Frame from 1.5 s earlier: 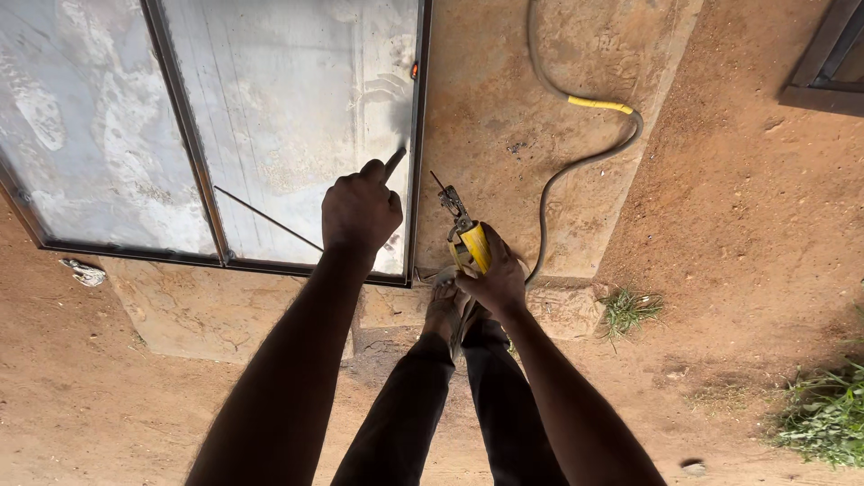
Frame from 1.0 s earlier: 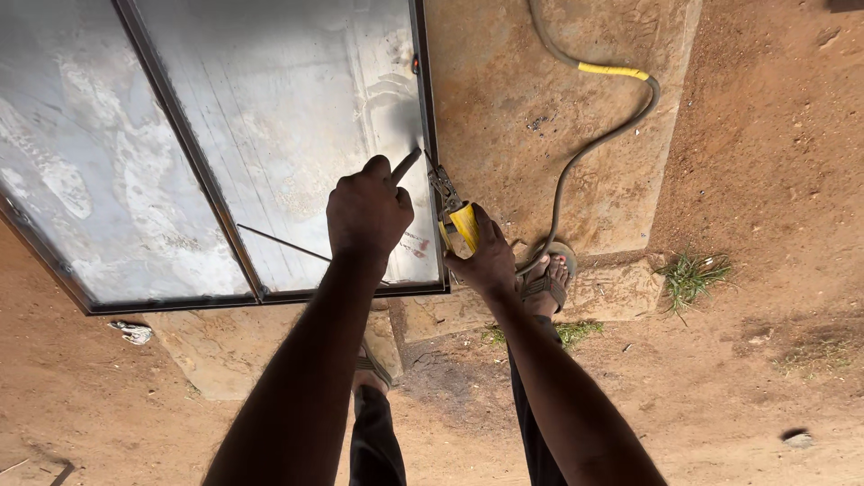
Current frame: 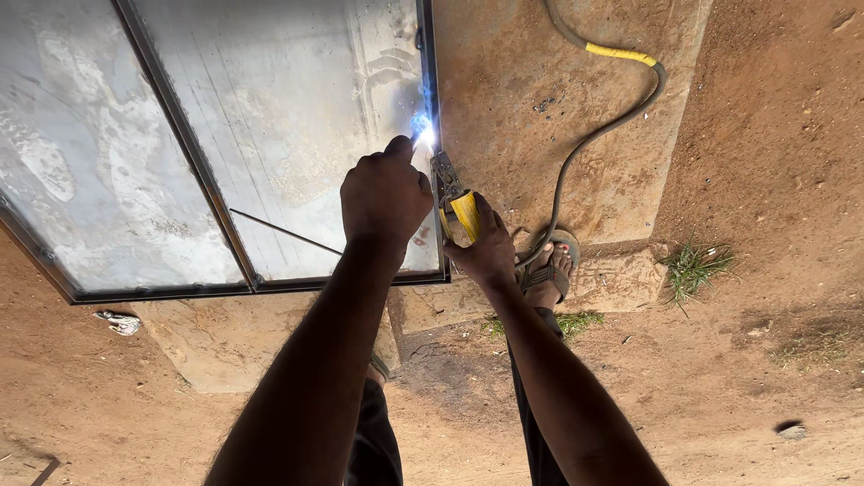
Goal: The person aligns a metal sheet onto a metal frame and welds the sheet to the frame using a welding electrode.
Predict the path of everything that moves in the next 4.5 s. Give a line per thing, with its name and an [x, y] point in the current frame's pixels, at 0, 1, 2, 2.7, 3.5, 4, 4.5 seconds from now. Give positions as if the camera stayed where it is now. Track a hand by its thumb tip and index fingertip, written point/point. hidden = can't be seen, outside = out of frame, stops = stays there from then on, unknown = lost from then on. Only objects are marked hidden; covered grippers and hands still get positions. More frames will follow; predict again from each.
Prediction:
yellow electrode holder: [459, 205] [459, 202] [461, 205] [468, 270] [461, 257] stops
small metal hammer: [406, 153] [412, 151] [414, 152] [412, 218] [418, 213] stops
short welding electrode stub: [432, 146] [434, 145] [436, 148] [442, 223] [439, 206] stops
left hand: [417, 175]/[410, 148] [418, 173]/[405, 160] [418, 171]/[409, 161] [419, 253]/[410, 228] [426, 242]/[423, 205] [425, 241]/[425, 195] [428, 241]/[417, 217]
right hand: [448, 241]/[478, 190] [450, 241]/[478, 189] [450, 242]/[479, 193] [461, 306]/[484, 258] [454, 291]/[477, 243] stops

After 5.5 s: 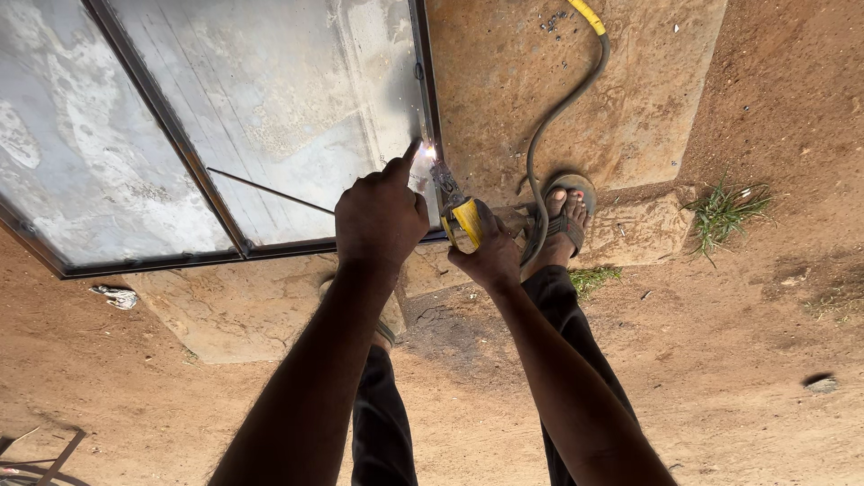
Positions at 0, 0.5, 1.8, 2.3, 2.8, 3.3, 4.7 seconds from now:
yellow electrode holder: [460, 212] [461, 212] [472, 256] [478, 269] [482, 270] [479, 268] [491, 257]
small metal hammer: [406, 161] [407, 161] [388, 259] [362, 262] [353, 263] [356, 266] [363, 267]
short welding electrode stub: [433, 161] [434, 161] [433, 222] [418, 240] hidden hidden [435, 217]
left hand: [416, 196]/[410, 151] [414, 198]/[413, 139] [415, 283]/[404, 266] [416, 275]/[411, 259] [412, 274]/[407, 255] [416, 283]/[410, 272] [412, 287]/[403, 273]
right hand: [455, 253]/[475, 200] [454, 252]/[477, 199] [470, 301]/[490, 244] [480, 308]/[493, 248] [480, 310]/[497, 250] [481, 308]/[496, 247] [485, 298]/[501, 239]

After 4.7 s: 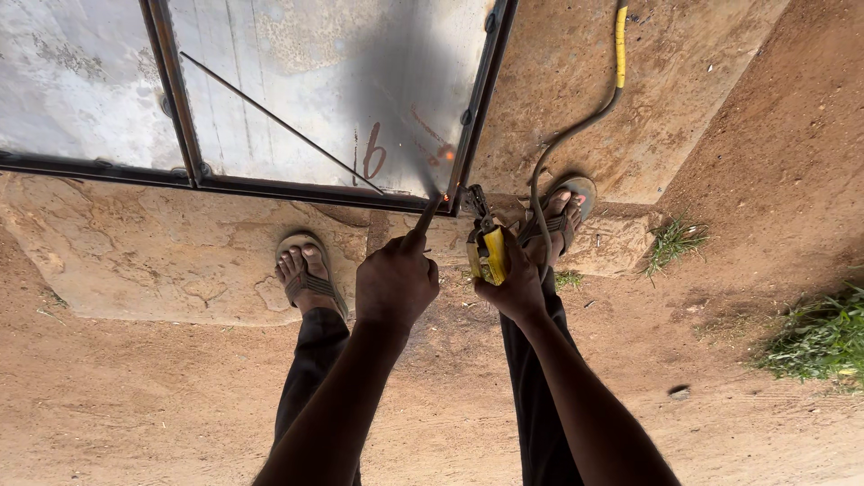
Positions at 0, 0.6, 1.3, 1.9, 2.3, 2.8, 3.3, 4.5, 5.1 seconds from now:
yellow electrode holder: [487, 243] [526, 241] [529, 256] [608, 233] [512, 270] [539, 256] [534, 267] [525, 276] [616, 262]
small metal hammer: [423, 225] [448, 259] [387, 319] [332, 322] [296, 64] [320, 49] stops
long welding electrode rod: [283, 123] [283, 123] [283, 123] [283, 123] [283, 123] [256, 107] [318, 148] [332, 247] [571, 71]
short welding electrode stub: [467, 189] [507, 182] [507, 169] [526, 116] [539, 81] stops
left hand: [426, 261]/[418, 244] [466, 287]/[459, 283] [416, 360]/[408, 352] [416, 359]/[400, 356] [361, 151]/[353, 141] [269, 97]/[261, 121] [338, 166]/[326, 142] [409, 243]/[392, 240] [370, 142]/[345, 88]
right hand: [476, 283]/[501, 226] [509, 275]/[544, 222] [525, 281]/[513, 248] [575, 274]/[610, 244] [494, 300]/[526, 263] [507, 291]/[540, 257] [507, 308]/[524, 269] [511, 308]/[514, 287] [569, 285]/[597, 254]

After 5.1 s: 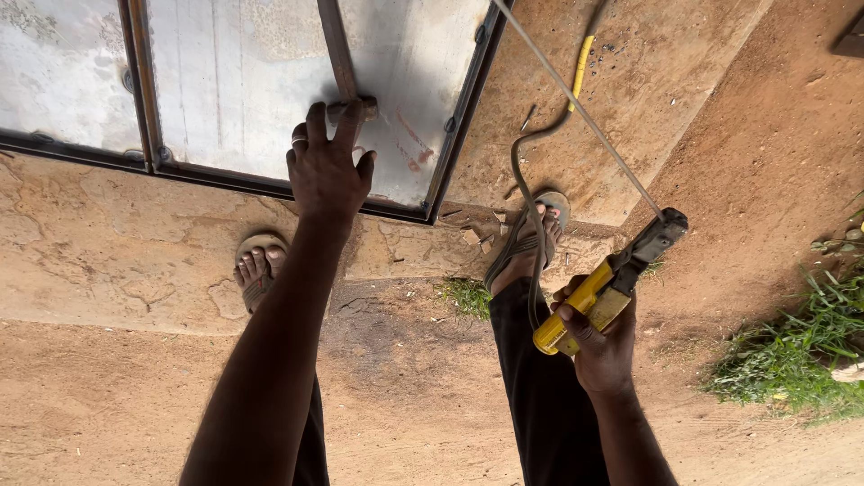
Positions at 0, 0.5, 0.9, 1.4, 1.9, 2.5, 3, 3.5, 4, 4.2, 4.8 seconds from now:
yellow electrode holder: [610, 285] [625, 317] [566, 419] [503, 368] [479, 364] [488, 386] [493, 386] [488, 386] [486, 377] [490, 368] [499, 370]
small metal hammer: [339, 57] [394, 165] [467, 261] [500, 255] [487, 259] [494, 260] [495, 253] stops
long welding electrode rod: [574, 101] [593, 154] [553, 307] [510, 283] [490, 276] [483, 293] [479, 295] [477, 290] [479, 284] [490, 275] [496, 277]
left hand: [368, 156]/[349, 99] [385, 241]/[368, 209] [403, 279]/[399, 255] [432, 268]/[420, 230] [419, 284]/[407, 256] [426, 256]/[410, 244] [418, 239]/[402, 242] [428, 240]/[412, 236] stops
right hand: [565, 307]/[590, 277] [577, 356]/[620, 309] [527, 442]/[570, 406] [481, 393]/[522, 354] [468, 392]/[503, 350] [475, 399]/[504, 356] [484, 396]/[500, 361] [478, 400]/[500, 362] [476, 393]/[499, 355] stops

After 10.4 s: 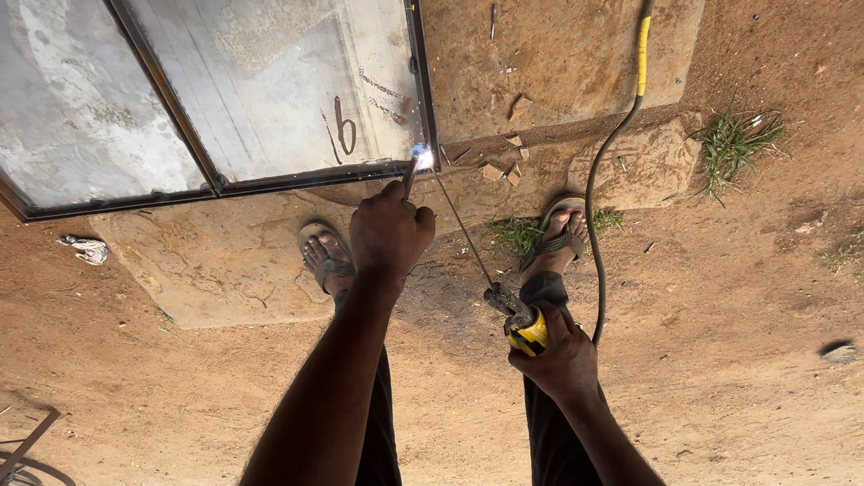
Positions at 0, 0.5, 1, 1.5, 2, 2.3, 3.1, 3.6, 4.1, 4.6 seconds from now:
yellow electrode holder: [524, 325] [541, 324] [547, 313] [447, 279] [428, 262] [432, 263] [431, 269] stops
small metal hammer: [408, 181] [407, 179] [296, 184] [234, 163] hidden hidden hidden hidden hidden hidden
long welding electrode rod: [460, 224] [476, 206] [472, 196] [347, 216] [336, 207] [342, 206] stops
left hand: [420, 207]/[402, 206] [423, 209]/[405, 189] [303, 209]/[296, 221] [214, 167]/[210, 177] [235, 150]/[229, 158] stops
right hand: [515, 352]/[538, 304] [520, 338]/[554, 299] [522, 332]/[553, 291] [453, 305]/[446, 257] [436, 291]/[426, 239] [439, 289]/[430, 238] [440, 293]/[430, 245] stops

